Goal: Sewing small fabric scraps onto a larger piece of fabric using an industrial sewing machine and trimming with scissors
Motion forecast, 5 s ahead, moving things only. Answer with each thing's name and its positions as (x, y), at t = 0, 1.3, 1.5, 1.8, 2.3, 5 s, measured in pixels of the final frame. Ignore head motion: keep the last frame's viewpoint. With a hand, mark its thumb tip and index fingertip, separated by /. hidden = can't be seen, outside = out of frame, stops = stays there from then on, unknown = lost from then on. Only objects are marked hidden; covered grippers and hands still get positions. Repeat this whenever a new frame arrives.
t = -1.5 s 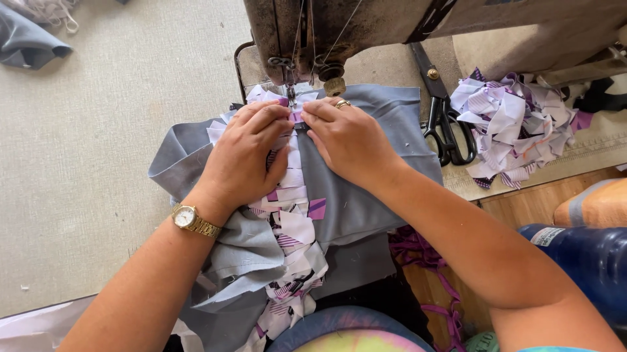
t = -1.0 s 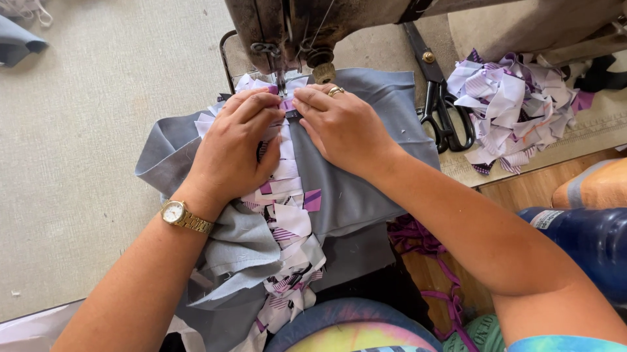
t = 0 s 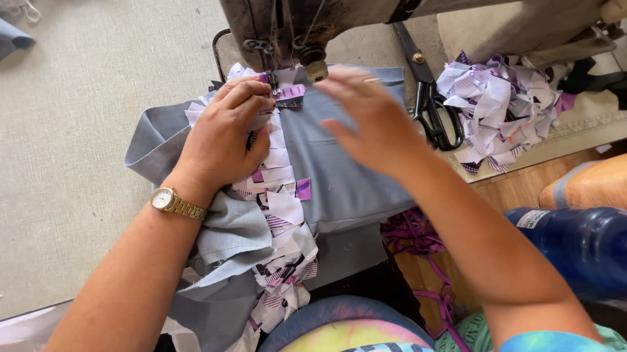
grey fabric with sewn-on scraps: (285, 182) (284, 180) (285, 179) (283, 181) (283, 180) (280, 167)
left hand: (267, 125)/(273, 106) (267, 123)/(275, 106) (266, 125)/(276, 105) (266, 124)/(275, 108) (261, 125)/(274, 105) (323, 286)/(327, 237)
right hand: (331, 118)/(324, 82) (517, 89)/(508, 71) (520, 87)/(521, 60) (379, 122)/(380, 94) (290, 148)/(289, 92) (549, 152)/(592, 133)

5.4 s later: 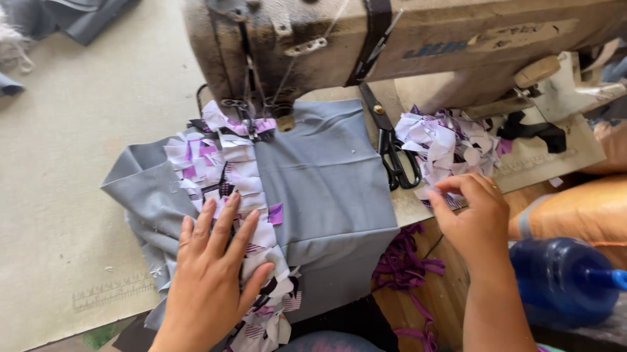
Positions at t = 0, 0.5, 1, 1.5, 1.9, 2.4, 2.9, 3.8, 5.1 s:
white fabric scrap: hidden (448, 182) (313, 249) (263, 154) (258, 154) (258, 153) (261, 152) (261, 151) (261, 138)
left hand: (272, 265)/(256, 213) (273, 263)/(257, 213) (290, 237)/(326, 239) (254, 154)/(251, 141) (243, 149)/(242, 143) (240, 145)/(243, 141) (250, 160)/(255, 156) (247, 169)/(249, 146) (239, 159)/(248, 135)
right hand: (433, 191)/(440, 190) (469, 176)/(474, 177) (336, 254)/(330, 251) (270, 150)/(280, 137) (269, 155)/(270, 144) (275, 143)/(273, 133) (275, 149)/(269, 143) (269, 161)/(261, 141) (273, 149)/(263, 120)

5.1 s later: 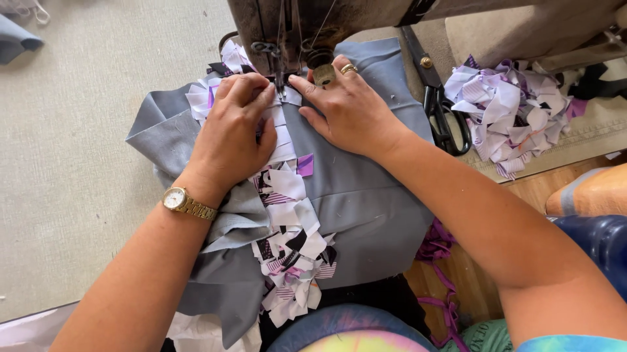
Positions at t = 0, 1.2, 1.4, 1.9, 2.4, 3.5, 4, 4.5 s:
white fabric scrap: (290, 97) (262, 88) (262, 88) (262, 88) hidden hidden hidden hidden
purple-striped fabric scrap: hidden (494, 147) (468, 141) (281, 143) (283, 103) (287, 110) (288, 107) (286, 98)
left hand: (267, 119)/(277, 92) (266, 137)/(284, 145) (267, 134)/(275, 147) (281, 144)/(279, 131) (272, 109)/(274, 113) (271, 139)/(276, 119) (269, 132)/(278, 121) (266, 123)/(278, 110)
right hand: (303, 110)/(292, 76) (493, 144)/(497, 144) (470, 145)/(480, 139) (286, 146)/(288, 137) (308, 106)/(303, 104) (302, 125)/(295, 103) (303, 123)/(293, 100) (303, 115)/(291, 91)

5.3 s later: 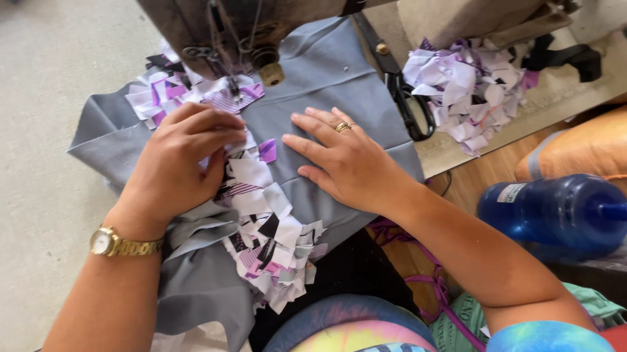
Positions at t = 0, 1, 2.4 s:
white pointed fabric scrap: hidden (419, 101) (231, 116)
left hand: (222, 144)/(247, 142) (203, 131)/(218, 122) (234, 132)/(236, 131)
right hand: (300, 169)/(286, 141) (446, 77)/(439, 75) (257, 147)/(236, 107)

